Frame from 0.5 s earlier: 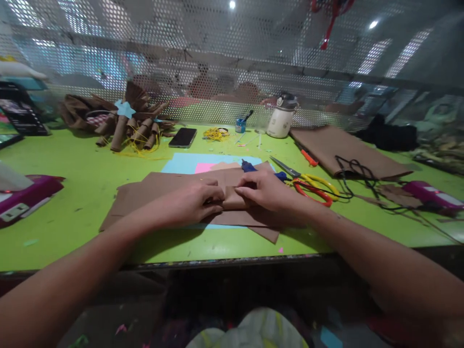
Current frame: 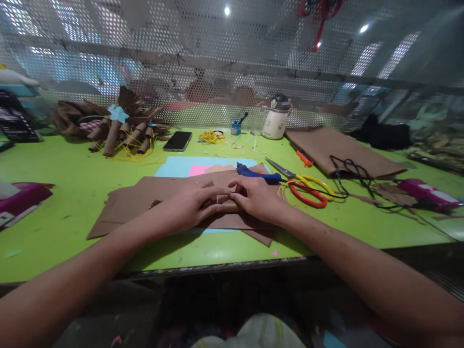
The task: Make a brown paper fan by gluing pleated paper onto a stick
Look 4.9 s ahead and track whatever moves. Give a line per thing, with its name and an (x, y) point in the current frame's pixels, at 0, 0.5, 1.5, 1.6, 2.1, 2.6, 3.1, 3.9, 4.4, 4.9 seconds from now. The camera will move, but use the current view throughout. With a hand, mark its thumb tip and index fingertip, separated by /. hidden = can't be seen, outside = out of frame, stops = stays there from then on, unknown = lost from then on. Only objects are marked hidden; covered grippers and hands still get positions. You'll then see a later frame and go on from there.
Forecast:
pleated brown paper fan with rolled handle and yellow string: (223, 206) (222, 208) (221, 211) (221, 211) (222, 210) (221, 209) (224, 204) (222, 196) (220, 205) (222, 198)
small brown paper strip: (230, 205) (228, 208) (226, 211) (226, 211) (228, 209) (226, 209) (229, 203) (228, 194) (225, 204) (228, 197)
left hand: (225, 206)/(233, 195) (228, 208)/(228, 210) (226, 210)/(224, 213) (226, 210)/(223, 215) (228, 209)/(222, 212) (228, 210)/(222, 211) (226, 205)/(222, 208) (225, 199)/(224, 197) (223, 208)/(218, 210) (225, 199)/(222, 202)
right hand: (231, 194)/(228, 189) (237, 198)/(235, 202) (230, 212)/(243, 212) (231, 211)/(242, 207) (230, 210)/(239, 211) (231, 208)/(232, 211) (234, 200)/(238, 208) (236, 200)/(239, 202) (232, 208)/(236, 208) (236, 196)/(240, 204)

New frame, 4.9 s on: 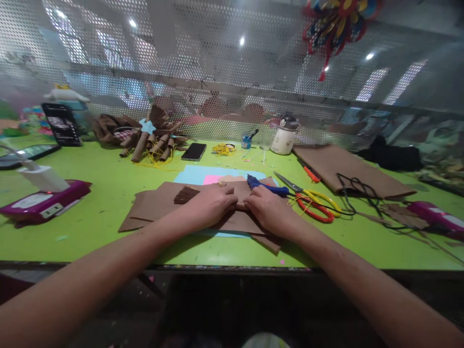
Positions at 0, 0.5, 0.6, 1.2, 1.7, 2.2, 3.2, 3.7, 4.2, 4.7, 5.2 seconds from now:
pleated brown paper fan with rolled handle and yellow string: (235, 205) (227, 199) (228, 198) (237, 159) (233, 162) (223, 160) (213, 152) (216, 157) stops
small brown paper strip: (241, 204) (235, 199) (235, 197) (249, 175) (244, 178) (233, 173) (225, 167) stops
left hand: (238, 206)/(234, 209) (231, 192)/(232, 186) (232, 193)/(228, 199) (256, 172)/(259, 174) (248, 176)/(251, 176) (233, 161)/(235, 164) (226, 158)/(227, 161) (225, 159)/(228, 162) (219, 156)/(221, 157) (214, 154)/(218, 158) (222, 158)/(224, 161)
right hand: (248, 204)/(250, 212) (245, 205)/(247, 208) (245, 204)/(247, 207) (255, 187)/(247, 178) (250, 191)/(240, 181) (253, 189)/(250, 194) (262, 185)/(257, 193) (260, 187)/(256, 189) (243, 203)/(242, 208) (249, 201)/(243, 195) (243, 196)/(241, 195)

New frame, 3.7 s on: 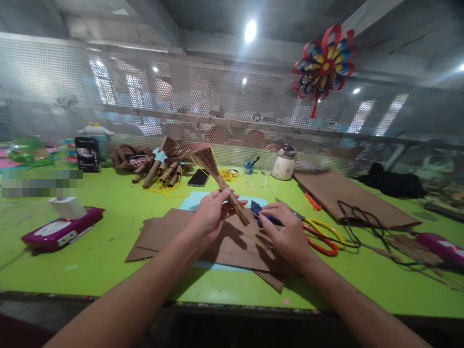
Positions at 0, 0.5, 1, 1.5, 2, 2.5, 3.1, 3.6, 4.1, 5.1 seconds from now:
pleated brown paper fan with rolled handle and yellow string: (223, 188) (219, 186) (218, 188) (220, 189) (225, 187) (233, 192) (233, 193) (229, 189) (243, 189) (246, 191)
small brown paper strip: (232, 199) (230, 197) (228, 196) (231, 198) (235, 199) (241, 205) (239, 207) (234, 203) (246, 206) (253, 206)
left hand: (231, 190)/(234, 192) (226, 187)/(228, 189) (222, 185)/(225, 189) (229, 189)/(231, 192) (235, 190)/(236, 194) (243, 196)/(244, 200) (239, 196)/(241, 200) (234, 192)/(237, 195) (251, 198)/(256, 198) (255, 207)/(258, 204)
right hand: (263, 217)/(260, 219) (248, 233)/(247, 238) (254, 232)/(248, 225) (248, 226)/(246, 224) (244, 244)/(247, 253) (245, 249)/(248, 259) (246, 260)/(247, 273) (249, 257)/(262, 270) (254, 222)/(245, 208) (254, 221)/(253, 232)

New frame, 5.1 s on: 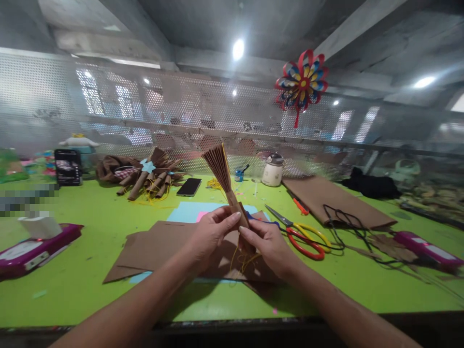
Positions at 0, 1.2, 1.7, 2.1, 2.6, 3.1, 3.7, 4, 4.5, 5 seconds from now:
pleated brown paper fan with rolled handle and yellow string: (233, 201) (229, 200) (230, 201) (229, 201) (227, 203) (218, 194) (219, 197) (224, 200) (228, 203) (228, 202)
small brown paper strip: (239, 216) (236, 212) (237, 214) (237, 214) (235, 213) (226, 204) (225, 205) (228, 209) (230, 213) (230, 213)
blue hot glue gun: (262, 223) (262, 223) (262, 223) (262, 223) (262, 223) (250, 224) (276, 193) (269, 201) (272, 205) (274, 208)
left hand: (241, 216)/(245, 214) (238, 211)/(245, 207) (240, 212)/(245, 208) (239, 213)/(242, 210) (236, 210)/(239, 208) (227, 201)/(231, 200) (226, 202)/(230, 203) (230, 204)/(235, 205) (233, 205)/(237, 205) (234, 205)/(238, 203)
right hand: (241, 231)/(241, 242) (243, 225)/(236, 241) (242, 225)/(238, 240) (242, 225)/(238, 241) (245, 221)/(240, 235) (265, 231)/(250, 223) (275, 201)/(268, 206) (271, 208)/(266, 217) (273, 211)/(274, 223) (274, 214)/(278, 223)

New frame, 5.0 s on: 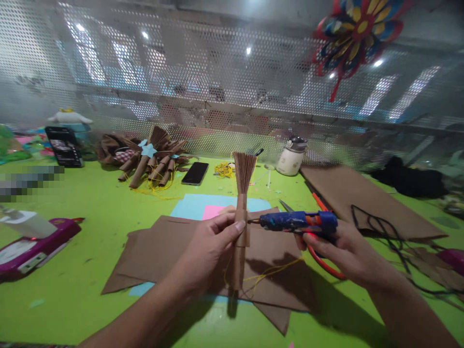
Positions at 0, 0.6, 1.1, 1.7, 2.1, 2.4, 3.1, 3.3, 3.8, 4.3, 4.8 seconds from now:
blue hot glue gun: (299, 223) (302, 221) (300, 220) (304, 229) (303, 228) (301, 220) (303, 234) (302, 238) (298, 232) (303, 233) (300, 229)
left hand: (250, 223)/(254, 215) (250, 223)/(253, 214) (253, 226)/(256, 216) (247, 224)/(255, 215) (249, 223)/(255, 217) (250, 226)/(257, 219) (244, 221)/(252, 217) (244, 221)/(250, 216) (243, 218)/(250, 214) (241, 218)/(249, 212) (247, 221)/(253, 213)
right hand: (304, 238)/(306, 247) (306, 236)/(302, 240) (304, 234)/(301, 241) (310, 245)/(306, 249) (309, 243)/(301, 245) (305, 236)/(301, 238) (307, 250)/(301, 254) (307, 255)/(300, 255) (301, 248)/(295, 249) (305, 249)/(300, 253) (301, 244)/(292, 239)

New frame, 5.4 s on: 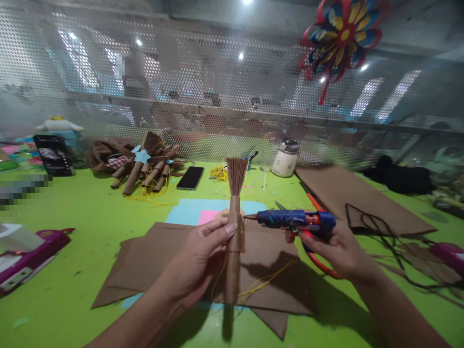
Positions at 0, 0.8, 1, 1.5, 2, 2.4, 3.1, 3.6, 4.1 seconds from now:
pleated brown paper fan with rolled handle and yellow string: (234, 222) (234, 221) (232, 220) (226, 212) (223, 206) (223, 205) (221, 204) (223, 209) (230, 209)
small brown paper strip: (237, 235) (237, 234) (235, 230) (230, 225) (229, 226) (229, 227) (231, 231) (235, 238) (240, 232)
blue hot glue gun: (297, 221) (292, 223) (292, 233) (291, 240) (267, 223) (266, 234) (274, 233) stops
left hand: (241, 229)/(247, 217) (240, 226)/(247, 215) (238, 223)/(246, 215) (232, 220)/(237, 214) (234, 223)/(232, 214) (236, 225)/(232, 214) (238, 235)/(237, 217) (242, 232)/(238, 219) (247, 232)/(245, 216)
right hand: (297, 238)/(287, 234) (294, 239)/(285, 234) (296, 248)/(283, 235) (297, 251)/(289, 244) (275, 231)/(266, 216) (275, 239)/(262, 227) (242, 267)/(231, 261) (246, 259)/(231, 260) (242, 251)/(236, 250)

